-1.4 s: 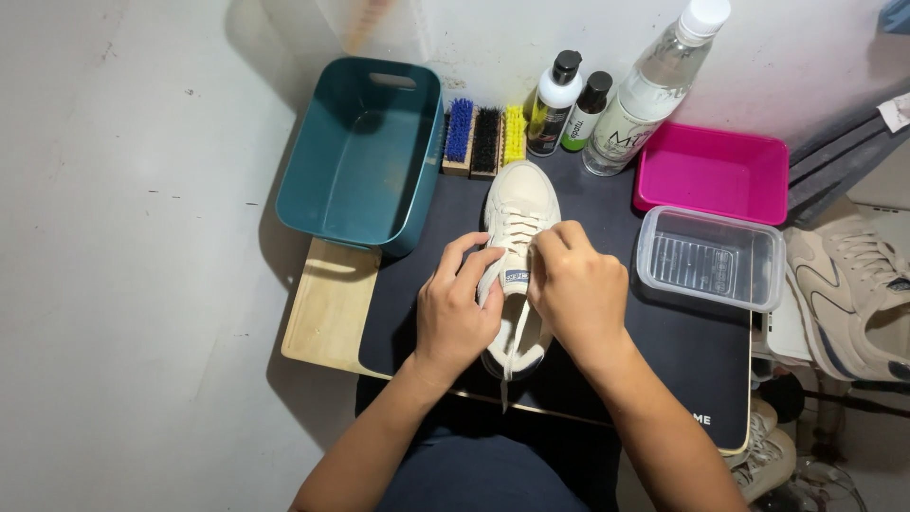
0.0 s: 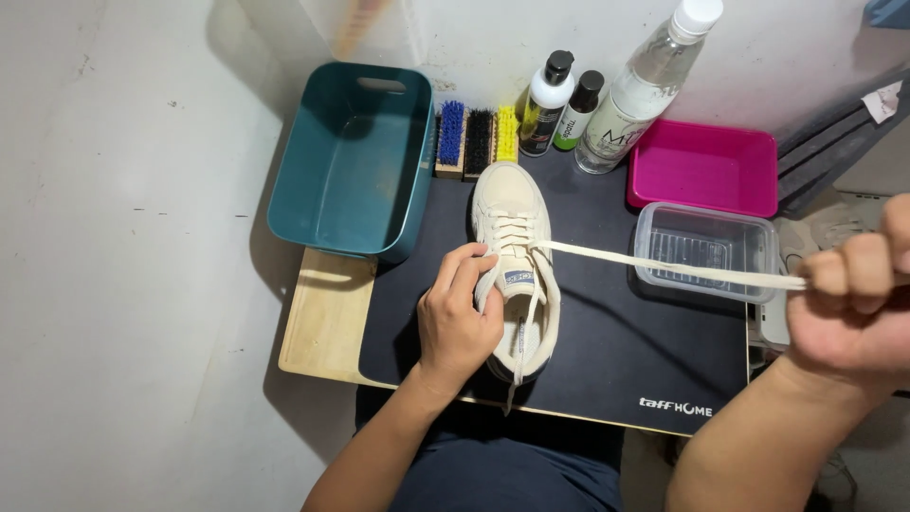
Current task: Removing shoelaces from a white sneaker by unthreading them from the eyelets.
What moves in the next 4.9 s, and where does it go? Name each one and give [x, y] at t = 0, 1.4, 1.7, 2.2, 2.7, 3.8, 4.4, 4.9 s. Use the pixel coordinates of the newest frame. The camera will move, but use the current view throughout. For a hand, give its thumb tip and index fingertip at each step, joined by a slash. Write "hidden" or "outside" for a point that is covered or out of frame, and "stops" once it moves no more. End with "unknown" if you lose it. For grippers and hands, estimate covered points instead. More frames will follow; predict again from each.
white shoelace: hidden [526, 255] [531, 251] [530, 250] [526, 246] [493, 223] [500, 246] [481, 247]
left hand: [484, 287]/[492, 265] [501, 249]/[509, 240] [507, 246]/[507, 246] [509, 244]/[500, 240] [500, 229]/[508, 235] [429, 197]/[439, 191] [470, 288]/[474, 273] [415, 332]/[425, 331]

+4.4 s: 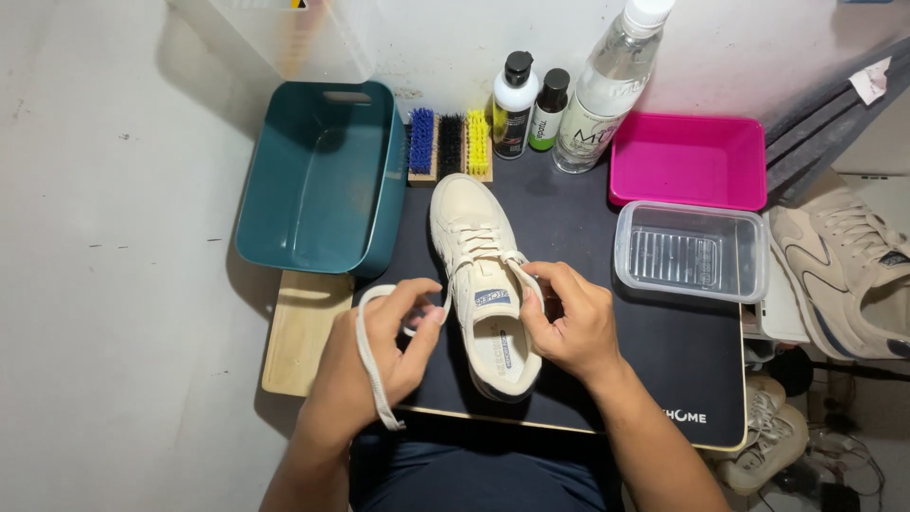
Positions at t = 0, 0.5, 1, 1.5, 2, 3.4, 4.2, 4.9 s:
white shoelace: [458, 267] [452, 262] [464, 266] [480, 275] [483, 257] [487, 263] [506, 256] [514, 275]
left hand: [427, 314]/[433, 296] [387, 354]/[399, 352] [407, 325]/[406, 318] [476, 329]/[459, 260] [474, 279]/[481, 264] [486, 254]/[488, 248] [496, 249]/[493, 255] [497, 248]/[496, 243]
right hand: [532, 290]/[527, 273] [510, 334]/[515, 322] [525, 277]/[520, 255] [484, 395]/[505, 404] [504, 259]/[502, 262] [503, 254]/[498, 256] [526, 234]/[525, 236] [520, 239]/[524, 246]

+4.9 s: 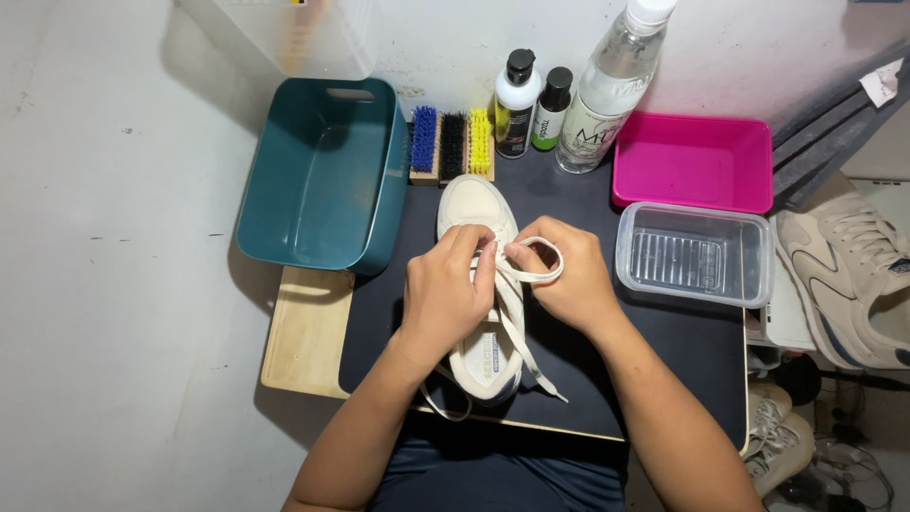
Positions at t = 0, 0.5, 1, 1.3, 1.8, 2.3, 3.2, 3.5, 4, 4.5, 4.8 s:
white shoelace: [509, 273] [497, 264] [500, 250] [490, 248] [477, 252] [486, 249] [485, 241] [488, 236] [494, 227] [490, 229] [472, 243]
left hand: [492, 245]/[491, 240] [470, 269]/[456, 239] [458, 296]/[444, 240] [453, 293]/[438, 238] [454, 294]/[438, 236] [451, 298]/[437, 238] [455, 287]/[439, 234] [454, 284]/[440, 241] [450, 280]/[446, 251] [455, 283]/[448, 254] [452, 280]/[443, 269]
right hand: [516, 237]/[520, 244] [499, 259]/[501, 251] [564, 202]/[556, 210] [503, 236]/[525, 188] [500, 253]/[506, 257] [544, 222]/[545, 243] [549, 220]/[549, 238] [572, 205]/[572, 230] [586, 197]/[587, 227] [525, 230]/[532, 189] [499, 240]/[494, 240]

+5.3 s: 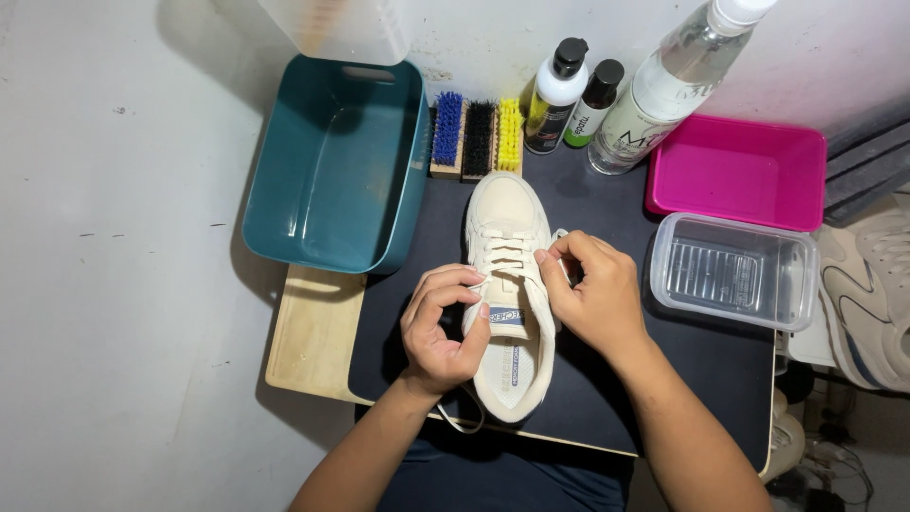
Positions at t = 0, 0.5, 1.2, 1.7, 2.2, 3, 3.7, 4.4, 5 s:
left hand: [486, 302]/[477, 301] [490, 302]/[478, 290] [491, 303]/[476, 290] [490, 300]/[477, 293] [490, 307]/[465, 275] [511, 389]/[513, 374] [483, 290]/[475, 265] [472, 254]/[487, 247] [466, 255]/[484, 247]
right hand: [544, 251]/[553, 264] [546, 251]/[556, 267] [558, 242]/[568, 267] [555, 241]/[569, 274] [533, 268]/[547, 282] [567, 250]/[570, 281] [560, 251]/[556, 269] [548, 254]/[549, 273] [544, 252]/[546, 271]

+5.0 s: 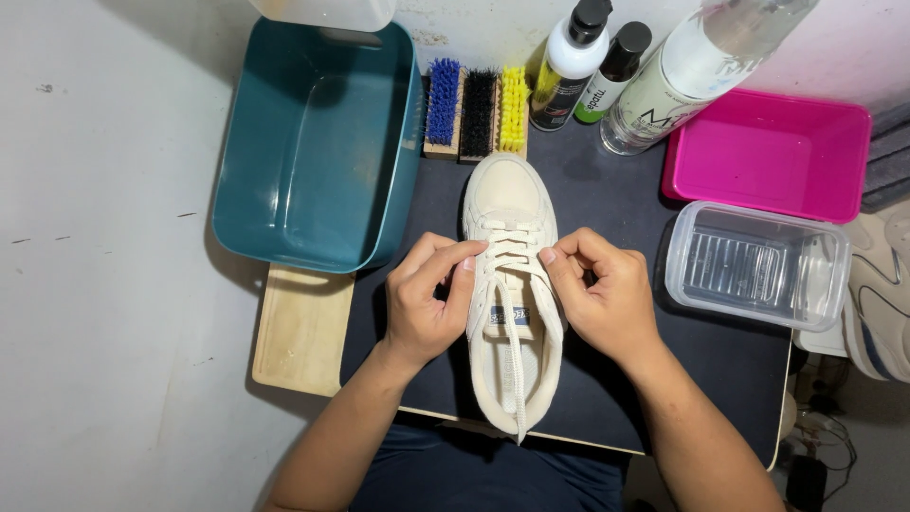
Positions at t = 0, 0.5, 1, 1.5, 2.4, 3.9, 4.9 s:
white sneaker: [510, 292] [512, 293] [511, 293] [514, 297] [516, 297] [536, 296] [526, 298]
left hand: [464, 254]/[484, 244] [464, 255]/[484, 246] [465, 256]/[486, 248] [453, 261]/[471, 268] [493, 277]/[487, 265] [504, 269]/[503, 261] [498, 268]/[494, 265]
right hand: [550, 248]/[552, 269] [551, 250]/[553, 271] [551, 250]/[553, 271] [557, 248]/[558, 270] [549, 266]/[557, 277] [545, 307]/[555, 290] [570, 274]/[576, 296]

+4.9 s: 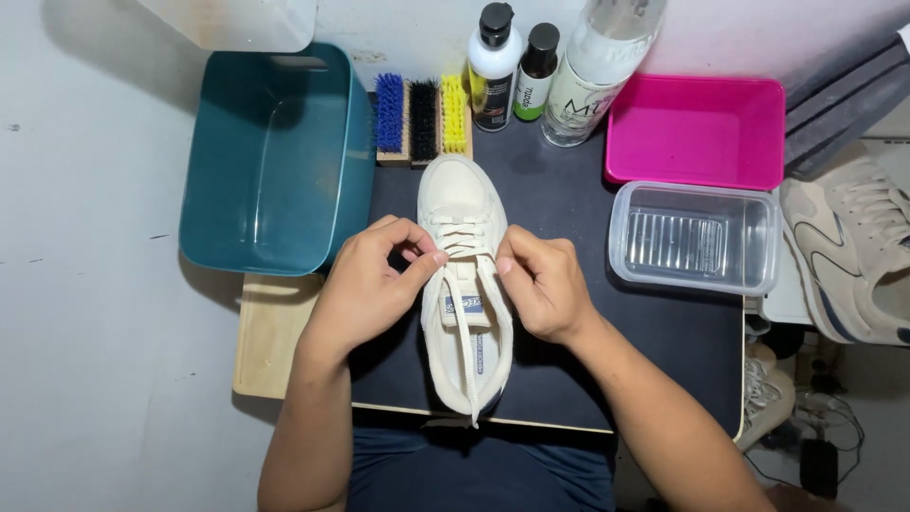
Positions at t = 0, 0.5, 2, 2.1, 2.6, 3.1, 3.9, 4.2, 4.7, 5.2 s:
white shoelace: [458, 256] [457, 252] [452, 251] [452, 250] [449, 246] [443, 242] [440, 245] stops
left hand: [435, 258]/[433, 256] [433, 248]/[429, 260] [433, 249]/[426, 257] [427, 251]/[424, 257] [424, 247]/[423, 258] [405, 237]/[413, 249] [397, 246]/[409, 256] [388, 242]/[407, 256] [410, 256]/[409, 249] [396, 263]/[405, 261]
right hand: [501, 258]/[511, 279] [463, 296]/[515, 303] [461, 295]/[509, 304] stops

